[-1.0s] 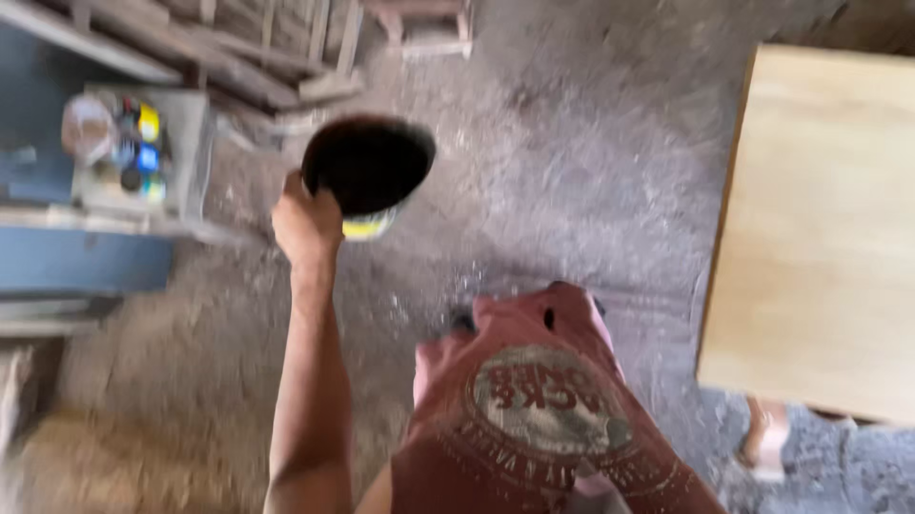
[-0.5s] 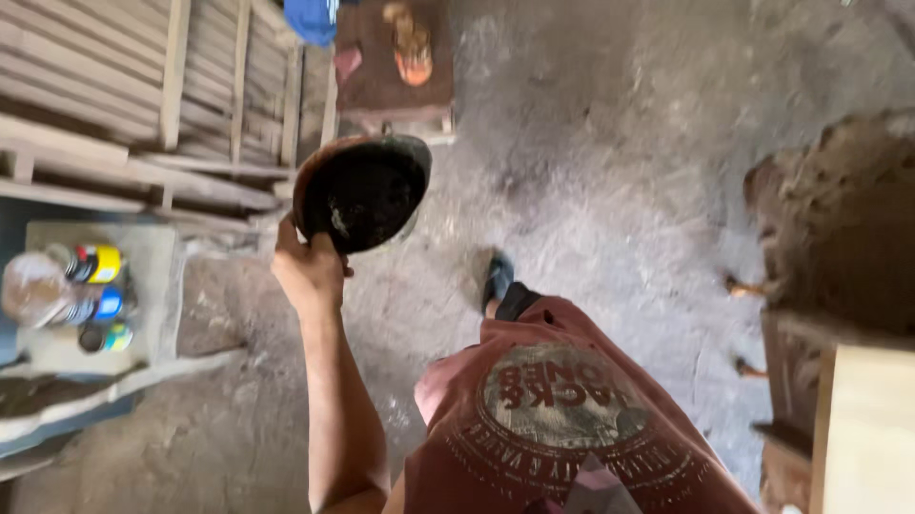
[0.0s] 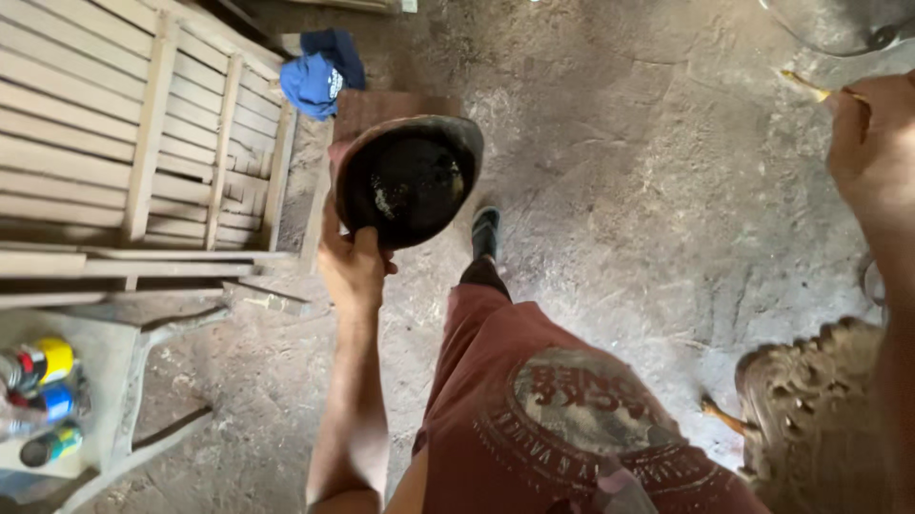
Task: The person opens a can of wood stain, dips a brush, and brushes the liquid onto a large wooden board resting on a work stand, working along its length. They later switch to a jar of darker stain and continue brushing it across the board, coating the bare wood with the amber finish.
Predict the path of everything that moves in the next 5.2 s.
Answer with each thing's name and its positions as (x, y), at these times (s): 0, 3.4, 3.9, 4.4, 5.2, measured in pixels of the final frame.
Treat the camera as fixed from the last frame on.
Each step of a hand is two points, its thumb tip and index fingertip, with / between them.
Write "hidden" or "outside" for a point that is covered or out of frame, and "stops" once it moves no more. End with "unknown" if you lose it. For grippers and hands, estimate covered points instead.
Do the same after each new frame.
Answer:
green and yellow open tin can: (407, 181) (567, 34) stops
yellow-handled paintbrush: (812, 89) (560, 19) stops
right hand: (833, 108)/(834, 117) (564, 4)/(563, 15) (577, 16)/(579, 23) outside (584, 14)/outside

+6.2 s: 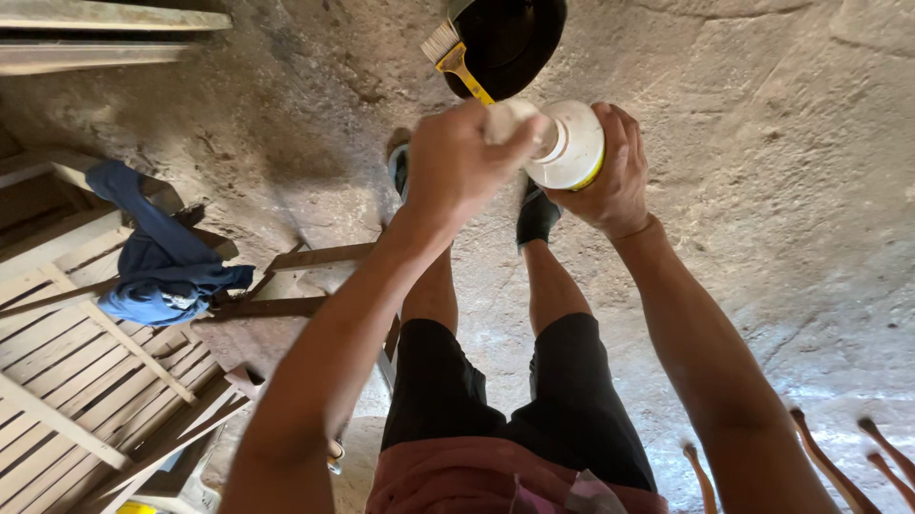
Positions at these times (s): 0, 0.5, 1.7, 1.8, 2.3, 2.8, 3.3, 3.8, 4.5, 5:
white plastic bottle with yellow label: (570, 146) (566, 102) (563, 98) (561, 99) (552, 113) (569, 131) (578, 162) (569, 169) (606, 123) hidden
white bottle cap: (510, 124) (459, 165) (467, 145) (466, 143) (499, 103) (540, 118) (549, 159) (543, 168) (574, 115) hidden
left hand: (537, 123)/(506, 129) (486, 170)/(453, 148) (497, 150)/(458, 115) (496, 147)/(456, 109) (537, 101)/(501, 60) (545, 128)/(546, 75) (575, 178)/(529, 103) (551, 200)/(548, 128) (621, 128)/(594, 68) unknown
right hand: (507, 155)/(594, 72) (518, 113)/outside (525, 123)/outside (524, 121)/outside (492, 122)/(557, 10) (518, 139)/(584, 46) (539, 170)/(598, 106) (526, 187)/(588, 118) (541, 120)/(632, 27) (594, 113)/(670, 58)

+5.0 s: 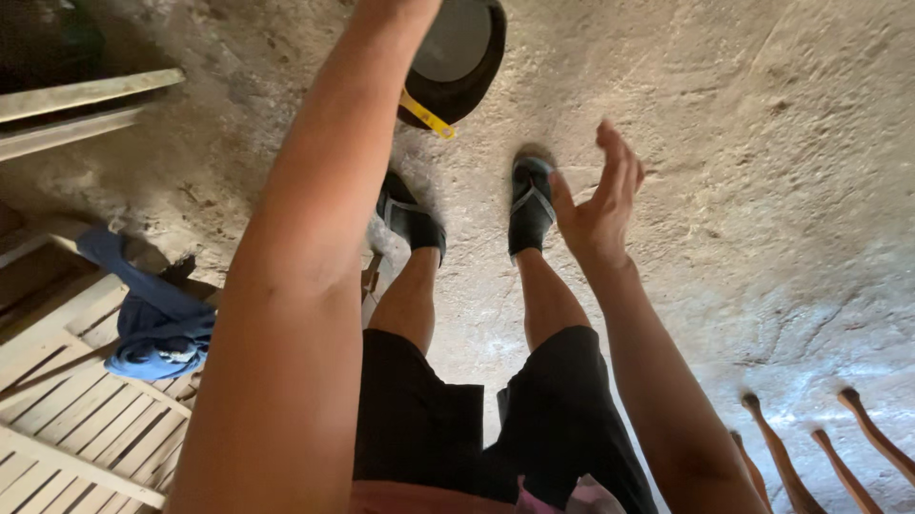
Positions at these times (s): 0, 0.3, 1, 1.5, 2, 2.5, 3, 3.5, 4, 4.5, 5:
green and yellow open tin can: (452, 54) (452, 54) (452, 54) (457, 68) (570, 238) outside outside outside outside outside outside
yellow-handled paintbrush: (422, 113) (422, 113) (407, 118) (628, 133) outside outside outside outside outside outside outside
right hand: (539, 146)/(610, 81) (520, 157)/(537, 114) (394, 93)/(405, 94) (631, 146)/(645, 98) outside outside outside outside outside outside outside

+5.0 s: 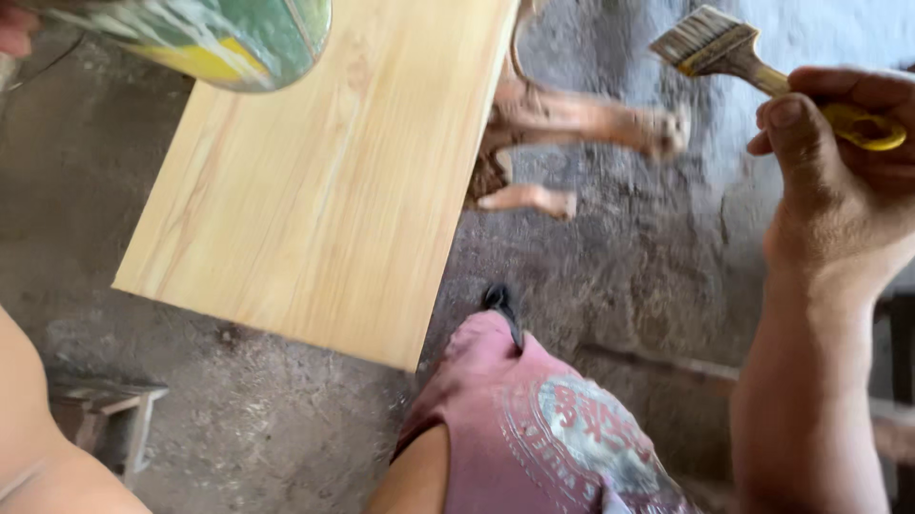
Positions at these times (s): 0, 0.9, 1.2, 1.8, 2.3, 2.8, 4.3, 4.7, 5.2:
green and yellow open tin can: (200, 36) outside outside outside outside outside (278, 43) (288, 203) (329, 188)
yellow-handled paintbrush: (761, 77) outside outside outside outside outside outside outside (222, 14)
left hand: outside/(102, 28) outside unknown
right hand: (792, 127)/(804, 103) outside outside outside outside outside outside outside (245, 21)/(229, 27)

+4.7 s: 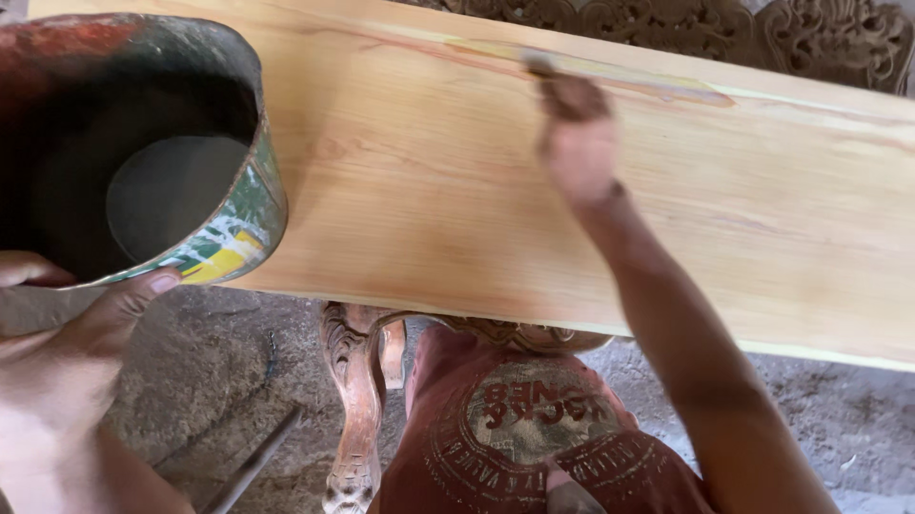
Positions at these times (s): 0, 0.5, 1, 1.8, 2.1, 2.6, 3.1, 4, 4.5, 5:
green and yellow open tin can: (140, 154) (15, 218) outside (47, 251) (163, 184) (413, 190) (669, 221) (831, 167) outside outside
yellow-handled paintbrush: (543, 71) (400, 42) (403, 38) (437, 39) (663, 95) (814, 118) (832, 117) outside outside outside
left hand: (144, 281)/(102, 300) (102, 331)/(20, 350) (62, 348)/outside (113, 349)/(42, 366) (363, 307)/(332, 292) (408, 321)/(376, 345) (655, 330)/(644, 335) (775, 253)/(768, 236) (871, 285)/(869, 294) outside
right hand: (551, 105)/(540, 74) (407, 65)/(389, 52) (408, 64)/(375, 28) (452, 60)/(432, 39) (687, 102)/(674, 100) (832, 122)/(810, 124) (847, 129)/(829, 125) outside (853, 234)/(842, 226) outside

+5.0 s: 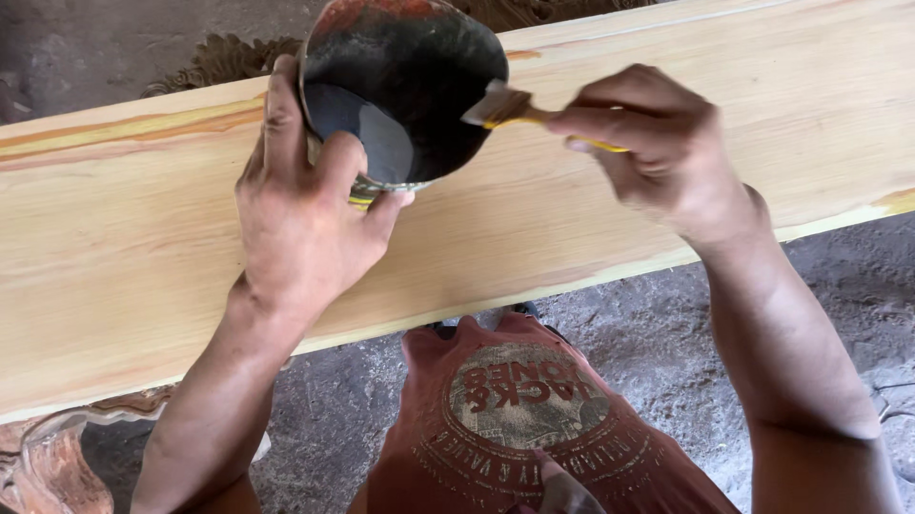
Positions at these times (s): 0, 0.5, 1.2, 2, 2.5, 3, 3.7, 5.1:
green and yellow open tin can: (400, 97) (401, 75) (378, 100) (397, 82) (479, 82) (553, 79) (551, 91) (801, 151)
yellow-handled paintbrush: (536, 116) (660, 46) (674, 37) (554, 49) (746, 19) outside (697, 25) (773, 183)
left hand: (401, 184)/(347, 172) (415, 156)/(372, 141) (404, 197)/(359, 185) (419, 186)/(377, 160) (492, 185)/(462, 162) (559, 187)/(540, 160) (552, 192)/(527, 161) (788, 215)/(789, 211)
right hand: (567, 131)/(554, 124) (670, 66)/(662, 48) (669, 57)/(660, 54) (578, 78)/(570, 67) (742, 43)/(729, 27) (826, 12)/(799, 1) (701, 52)/(691, 39) (803, 178)/(787, 172)

